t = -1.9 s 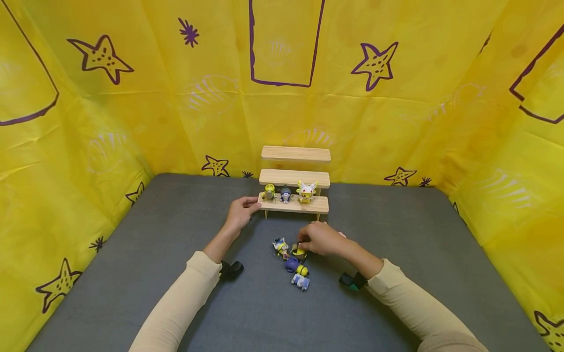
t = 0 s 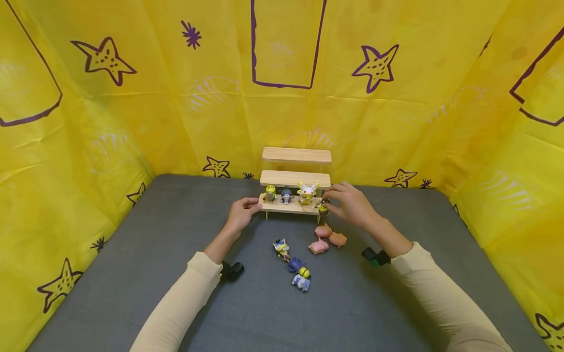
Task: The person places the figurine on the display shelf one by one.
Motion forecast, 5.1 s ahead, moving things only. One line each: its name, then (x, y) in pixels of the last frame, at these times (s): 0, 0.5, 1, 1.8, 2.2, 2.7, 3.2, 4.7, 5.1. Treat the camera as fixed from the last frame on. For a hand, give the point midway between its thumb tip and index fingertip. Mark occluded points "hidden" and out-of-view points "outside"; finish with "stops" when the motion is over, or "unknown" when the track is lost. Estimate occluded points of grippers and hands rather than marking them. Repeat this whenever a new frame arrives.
yellow and black minion figurine: (323, 209) (327, 201) (325, 199) stops
right hand: (321, 205) (325, 197) (323, 195) (321, 197) (321, 199) (321, 200) (327, 204) (335, 239) (340, 236)

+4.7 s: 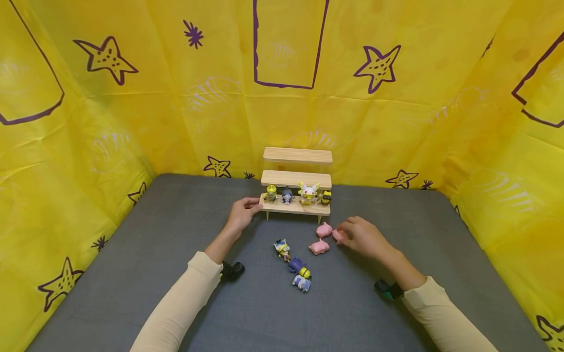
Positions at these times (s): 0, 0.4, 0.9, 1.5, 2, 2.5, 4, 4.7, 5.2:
purple and yellow minion figurine: (300, 268) (300, 268) (300, 268) (300, 268) (300, 268) (299, 268) (309, 236) (307, 183) (296, 168)
right hand: (336, 239) (341, 236) (336, 237) (327, 241) (309, 260) (301, 275) (309, 238) (306, 181) (292, 163)

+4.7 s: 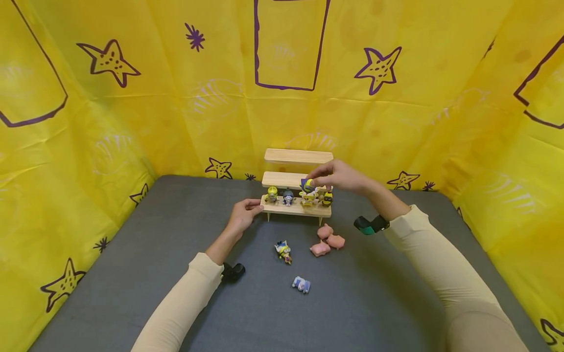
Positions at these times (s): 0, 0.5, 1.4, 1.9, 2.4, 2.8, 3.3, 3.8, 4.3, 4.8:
purple and yellow minion figurine: (308, 185) (296, 170) (275, 173) stops
right hand: (307, 183) (293, 164) (270, 166) (266, 167) (267, 165) (268, 165) (269, 165) (268, 166) (276, 162) (288, 180)

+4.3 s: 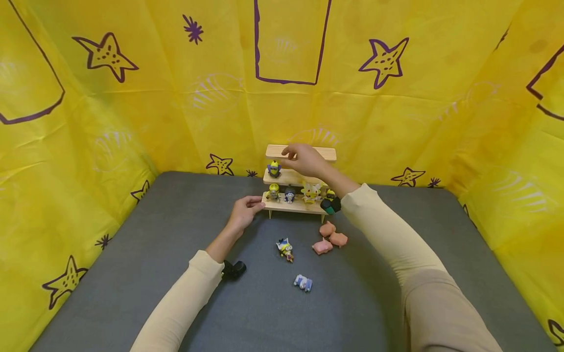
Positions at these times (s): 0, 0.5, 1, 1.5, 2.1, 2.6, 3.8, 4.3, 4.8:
light blue and white figurine: (303, 283) (303, 283) (303, 283) (303, 283) (303, 283) (303, 282) (307, 276) (315, 245) (318, 224)
right hand: (278, 159) (290, 178) (298, 211) (298, 254) (300, 283) (302, 289) (306, 279) (314, 247) (318, 224)

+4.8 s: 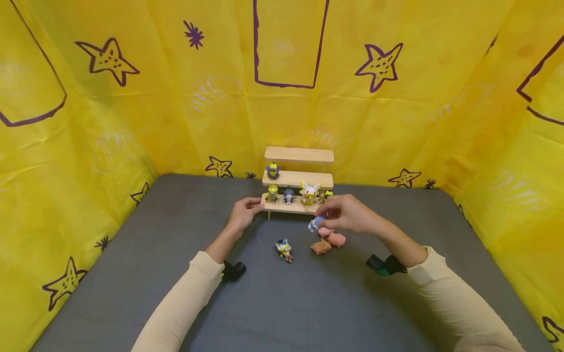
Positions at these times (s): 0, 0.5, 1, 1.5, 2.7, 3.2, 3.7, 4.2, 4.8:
light blue and white figurine: (316, 224) (317, 205) (316, 188) (312, 175) (297, 169) (291, 172) stops
right hand: (316, 223) (317, 205) (315, 187) (309, 172) (292, 167) (287, 171) (284, 171) (282, 171) (285, 180)

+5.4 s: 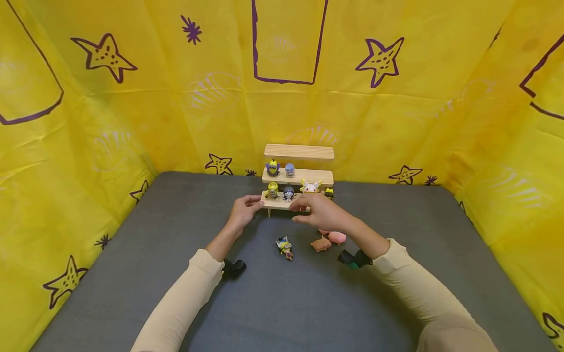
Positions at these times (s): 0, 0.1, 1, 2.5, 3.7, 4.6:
white, yellow and blue figurine: (284, 246) (284, 246) (283, 247) (280, 251) (300, 242) (307, 199)
right hand: (287, 217) (287, 222) (287, 249) (286, 258) (294, 238) (304, 196)

